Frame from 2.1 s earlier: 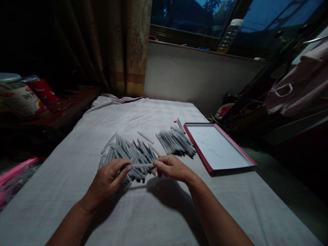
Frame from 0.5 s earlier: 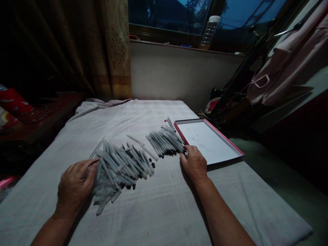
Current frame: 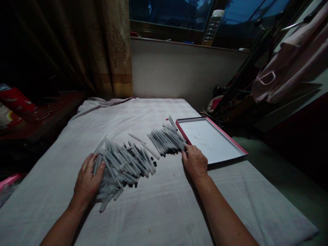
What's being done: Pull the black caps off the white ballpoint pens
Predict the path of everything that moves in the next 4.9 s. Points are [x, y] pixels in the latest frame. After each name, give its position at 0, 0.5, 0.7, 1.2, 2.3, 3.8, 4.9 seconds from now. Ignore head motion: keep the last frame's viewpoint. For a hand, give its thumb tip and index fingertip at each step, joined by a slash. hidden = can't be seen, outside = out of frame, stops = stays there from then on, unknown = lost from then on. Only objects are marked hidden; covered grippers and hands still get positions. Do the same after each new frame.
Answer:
white ballpoint pen barrel: [137, 139] [137, 139] [137, 139] [137, 139] [141, 134] [143, 135] [141, 173]
loose pile of white pens: [123, 167] [125, 164] [126, 161] [125, 156] [116, 155] [114, 151] [114, 154]
left hand: [102, 162]/[99, 154] [125, 180]/[121, 157] [129, 175]/[129, 156] [122, 170]/[122, 151] [138, 193]/[142, 172] [116, 170]/[121, 160] [129, 183]/[130, 179]
right hand: [185, 152]/[185, 149] [185, 151]/[184, 149] [186, 148]/[184, 146] [183, 149]/[179, 146] [149, 145]/[147, 148] [145, 137]/[144, 138] [153, 164]/[156, 176]

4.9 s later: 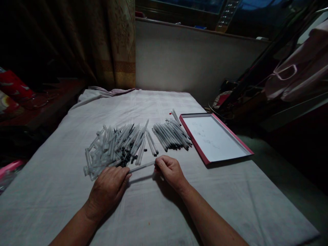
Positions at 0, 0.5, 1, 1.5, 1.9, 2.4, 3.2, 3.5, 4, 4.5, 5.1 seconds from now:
white ballpoint pen barrel: [142, 167] [139, 169] [140, 169] [141, 169] [140, 169] [140, 169] [136, 164] [136, 164] [137, 167] [124, 164] [131, 164]
thin ink refill: hidden hidden hidden hidden hidden hidden hidden hidden hidden [154, 152] [134, 153]
small black pen cap: hidden hidden hidden hidden hidden [153, 163] [153, 160] [149, 160] stops
left hand: [129, 176]/[130, 172] [126, 178]/[128, 174] [128, 178]/[128, 175] [129, 177]/[128, 175] [128, 177]/[128, 176] [127, 176]/[127, 179] [122, 172]/[120, 179] [123, 172]/[122, 178] [124, 174]/[124, 178] [110, 171]/[110, 176] [117, 172]/[118, 173]
right hand: [155, 158]/[156, 170] [154, 165]/[149, 163] [153, 164]/[152, 164] [153, 163]/[154, 164] [153, 161]/[154, 165] [153, 165]/[154, 163] [152, 160]/[152, 162] [150, 162]/[147, 159] [149, 159]/[149, 164] [169, 147]/[169, 150] [149, 159]/[148, 159]

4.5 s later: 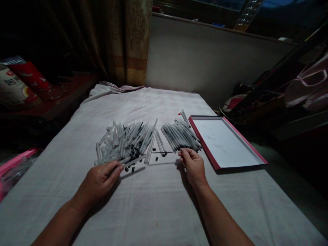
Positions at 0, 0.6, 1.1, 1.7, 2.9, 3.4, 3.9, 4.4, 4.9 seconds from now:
white pen with black cap: [161, 142] [161, 142] [161, 142] [161, 142] [161, 142] [161, 142] [161, 141] [165, 137] [159, 150]
white ballpoint pen barrel: [133, 162] [140, 162] [149, 173] [143, 172] [137, 167] [144, 168] [139, 160] [143, 161] [147, 166]
thin ink refill: [165, 152] [145, 152] stops
left hand: [122, 167]/[120, 172] [128, 170]/[128, 170] [139, 179]/[138, 174] [130, 174]/[119, 187] [126, 167]/[126, 160] [133, 172]/[137, 166] [135, 174]/[139, 165] [135, 174]/[141, 168] [136, 176]/[142, 172]
right hand: [180, 148]/[179, 152] [158, 159]/[157, 158] [162, 158]/[166, 176] [156, 168]/[162, 177] [149, 169]/[148, 169] [169, 153]/[167, 150] [167, 151]/[168, 153] [171, 151]/[170, 155] [170, 156]/[173, 160]

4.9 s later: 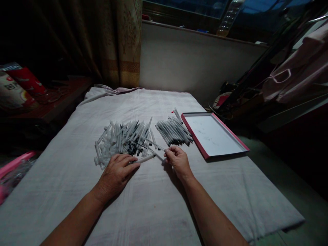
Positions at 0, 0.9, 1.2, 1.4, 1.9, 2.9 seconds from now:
white pen with black cap: [154, 143] [160, 138] [166, 135] [161, 139] [145, 157] [145, 155]
left hand: [134, 168]/[140, 165] [140, 146]/[143, 146] [145, 149]/[143, 151] [145, 152]/[143, 151] [130, 166]/[130, 161] [131, 167]/[131, 162]
right hand: [164, 148]/[167, 152] [172, 144]/[174, 147] [176, 143]/[178, 145] [174, 145]/[175, 146] [158, 151]/[160, 155] [157, 150]/[158, 154]

